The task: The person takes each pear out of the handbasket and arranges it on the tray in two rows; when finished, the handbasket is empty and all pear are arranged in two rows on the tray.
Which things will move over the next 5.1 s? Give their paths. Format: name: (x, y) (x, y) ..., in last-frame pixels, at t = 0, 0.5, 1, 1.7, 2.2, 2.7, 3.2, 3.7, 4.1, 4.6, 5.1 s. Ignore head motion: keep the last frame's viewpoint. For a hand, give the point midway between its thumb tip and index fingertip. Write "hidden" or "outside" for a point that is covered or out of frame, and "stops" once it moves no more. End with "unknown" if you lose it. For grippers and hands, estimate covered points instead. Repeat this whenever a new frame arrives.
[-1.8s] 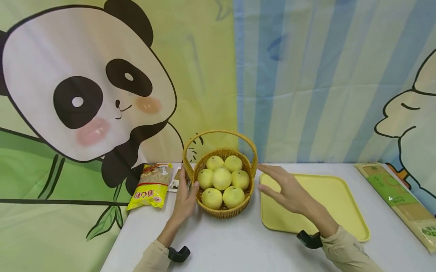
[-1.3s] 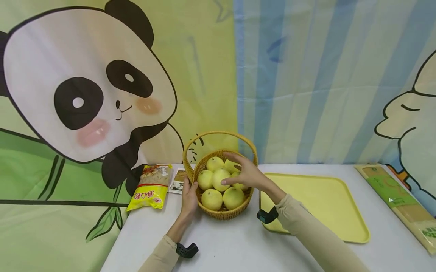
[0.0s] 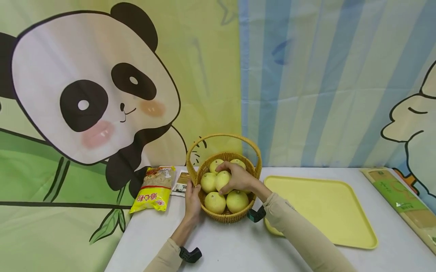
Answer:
yellow pear: (224, 181) (223, 181) (226, 178) (258, 182) (279, 172) (279, 176) (277, 179) stops
right hand: (216, 183) (214, 182) (218, 179) (250, 180) (272, 168) (273, 172) (271, 174) (273, 174) (275, 164) (247, 179) (217, 176)

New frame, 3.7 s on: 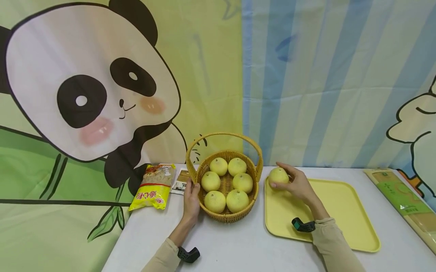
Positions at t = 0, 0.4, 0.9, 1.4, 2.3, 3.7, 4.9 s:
yellow pear: (211, 181) (211, 181) (211, 181) (211, 181) (211, 181) (209, 183) (224, 177)
right hand: (274, 173) (277, 164) (248, 178) (217, 175) (203, 176) (201, 184) (217, 176)

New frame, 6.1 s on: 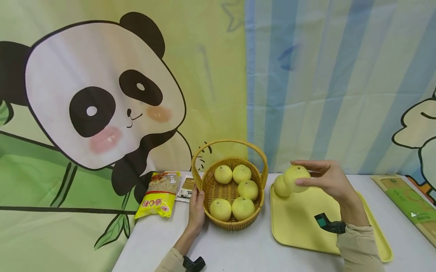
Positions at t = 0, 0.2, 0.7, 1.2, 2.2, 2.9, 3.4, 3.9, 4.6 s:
yellow pear: (297, 178) (309, 175) (309, 184) (306, 187) stops
right hand: (295, 173) (308, 170) (306, 178) (306, 179) (306, 181) (304, 178) (304, 176) (312, 161) (240, 194)

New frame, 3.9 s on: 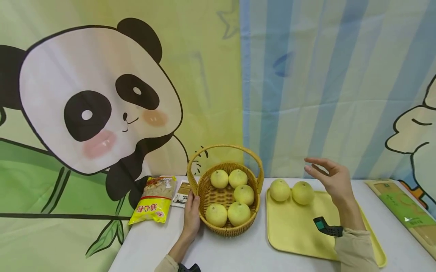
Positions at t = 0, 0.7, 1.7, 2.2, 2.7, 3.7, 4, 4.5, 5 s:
yellow pear: (216, 215) (216, 215) (216, 215) (215, 213) (221, 198) (280, 192) (300, 185) (325, 183) (334, 190)
right hand: (307, 166) (236, 199) (211, 213) (211, 216) (215, 200) (276, 190) (297, 182) (324, 178) (333, 184)

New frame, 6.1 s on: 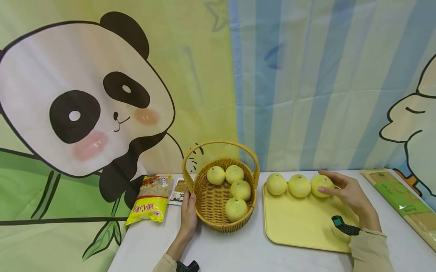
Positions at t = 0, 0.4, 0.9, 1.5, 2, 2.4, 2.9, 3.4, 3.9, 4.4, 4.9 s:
yellow pear: (236, 209) (236, 209) (236, 209) (236, 209) (236, 209) (236, 209) (236, 209) (229, 211) (225, 209) (230, 199) (240, 194)
right hand: (320, 181) (322, 178) (320, 168) (272, 184) (229, 194) (218, 201) (220, 203) (222, 212) (219, 214) (221, 200) (235, 193)

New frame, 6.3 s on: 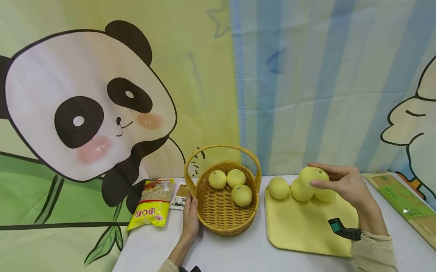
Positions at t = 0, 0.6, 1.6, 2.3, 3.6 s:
yellow pear: (313, 180) (352, 180) (348, 191) stops
right hand: (312, 174) (353, 174) (348, 182) (349, 179) (230, 188)

